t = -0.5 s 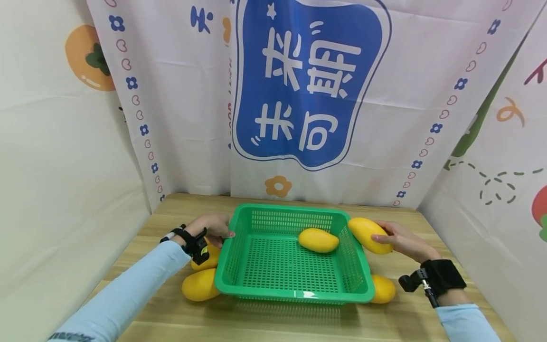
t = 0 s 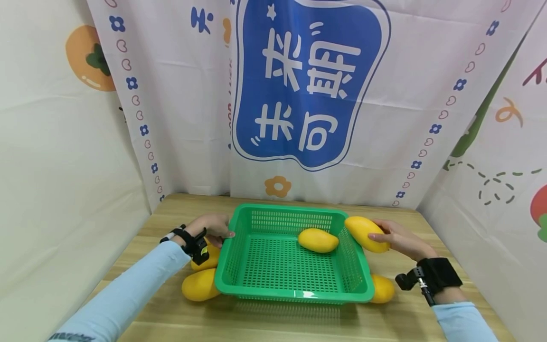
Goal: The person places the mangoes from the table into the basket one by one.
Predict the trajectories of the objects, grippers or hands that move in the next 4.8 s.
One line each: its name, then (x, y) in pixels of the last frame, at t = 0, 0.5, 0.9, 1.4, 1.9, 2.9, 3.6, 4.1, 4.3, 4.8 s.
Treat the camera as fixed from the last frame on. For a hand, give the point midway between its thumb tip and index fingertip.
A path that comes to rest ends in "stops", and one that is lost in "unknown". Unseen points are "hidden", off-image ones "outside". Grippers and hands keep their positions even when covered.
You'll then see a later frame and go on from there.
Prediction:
yellow mango: (367, 234) (365, 233) (359, 232) (355, 231) (351, 229) (340, 229) (332, 231) (324, 231) (322, 233) (321, 237)
right hand: (358, 228) (356, 227) (350, 226) (345, 225) (341, 224) (330, 225) (320, 228) (314, 227) (312, 229) (311, 235)

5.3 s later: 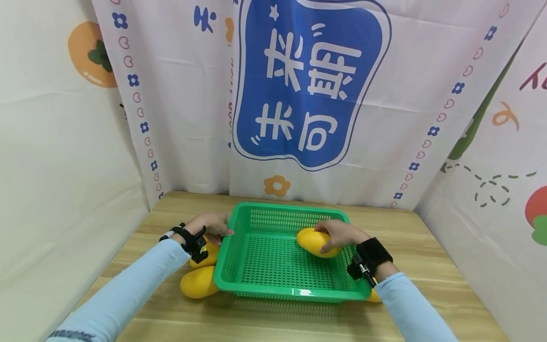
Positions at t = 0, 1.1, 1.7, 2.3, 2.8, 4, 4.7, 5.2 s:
yellow mango: (320, 244) (320, 251) (321, 256) stops
right hand: (309, 241) (309, 248) (312, 252) (311, 242) (312, 230) (343, 231) (358, 246) (359, 262)

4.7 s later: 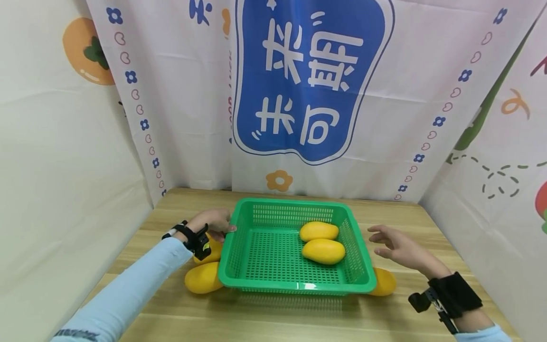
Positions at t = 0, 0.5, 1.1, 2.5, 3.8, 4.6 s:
yellow mango: (383, 282) (383, 282) (388, 283) (386, 283) (385, 275) (389, 268)
right hand: (362, 241) (362, 258) (361, 272) (362, 281) (368, 272) (375, 263)

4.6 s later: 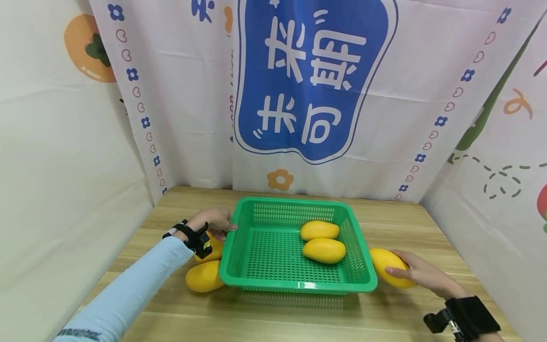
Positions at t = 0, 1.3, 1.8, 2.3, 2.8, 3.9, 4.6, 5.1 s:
yellow mango: (392, 269) (392, 264) (393, 262) (394, 261) (393, 259) (390, 255) (381, 251) (379, 247)
right hand: (376, 262) (377, 259) (380, 256) (381, 254) (381, 253) (376, 248) (369, 243) (367, 239)

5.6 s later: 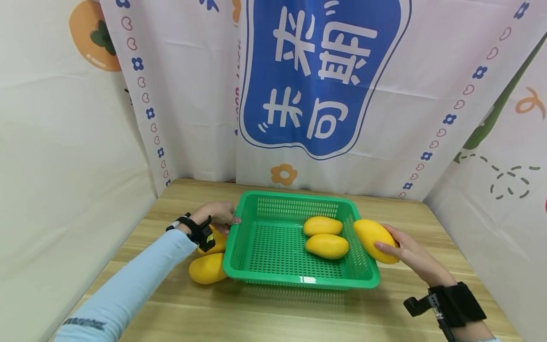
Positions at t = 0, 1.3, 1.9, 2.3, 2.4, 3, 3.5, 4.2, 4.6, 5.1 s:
yellow mango: (377, 241) (365, 239) (359, 238) (354, 238) (353, 238) (348, 241) (344, 243) (342, 246) (341, 245) (340, 254)
right hand: (365, 233) (352, 231) (349, 230) (341, 234) (339, 235) (335, 236) (331, 236) (329, 242) (328, 242) (326, 250)

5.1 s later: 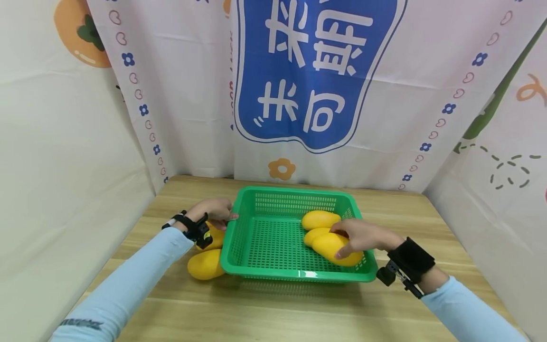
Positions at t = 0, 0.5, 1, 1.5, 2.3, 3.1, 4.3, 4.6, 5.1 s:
yellow mango: (338, 249) (333, 249) (332, 256) (331, 259) (329, 264) stops
left hand: (228, 220) (228, 220) (227, 220) (227, 220) (227, 220) (228, 221) (227, 220) (221, 208) (210, 201)
right hand: (324, 245) (318, 246) (322, 258) (318, 259) (320, 258) (335, 204) (347, 223) stops

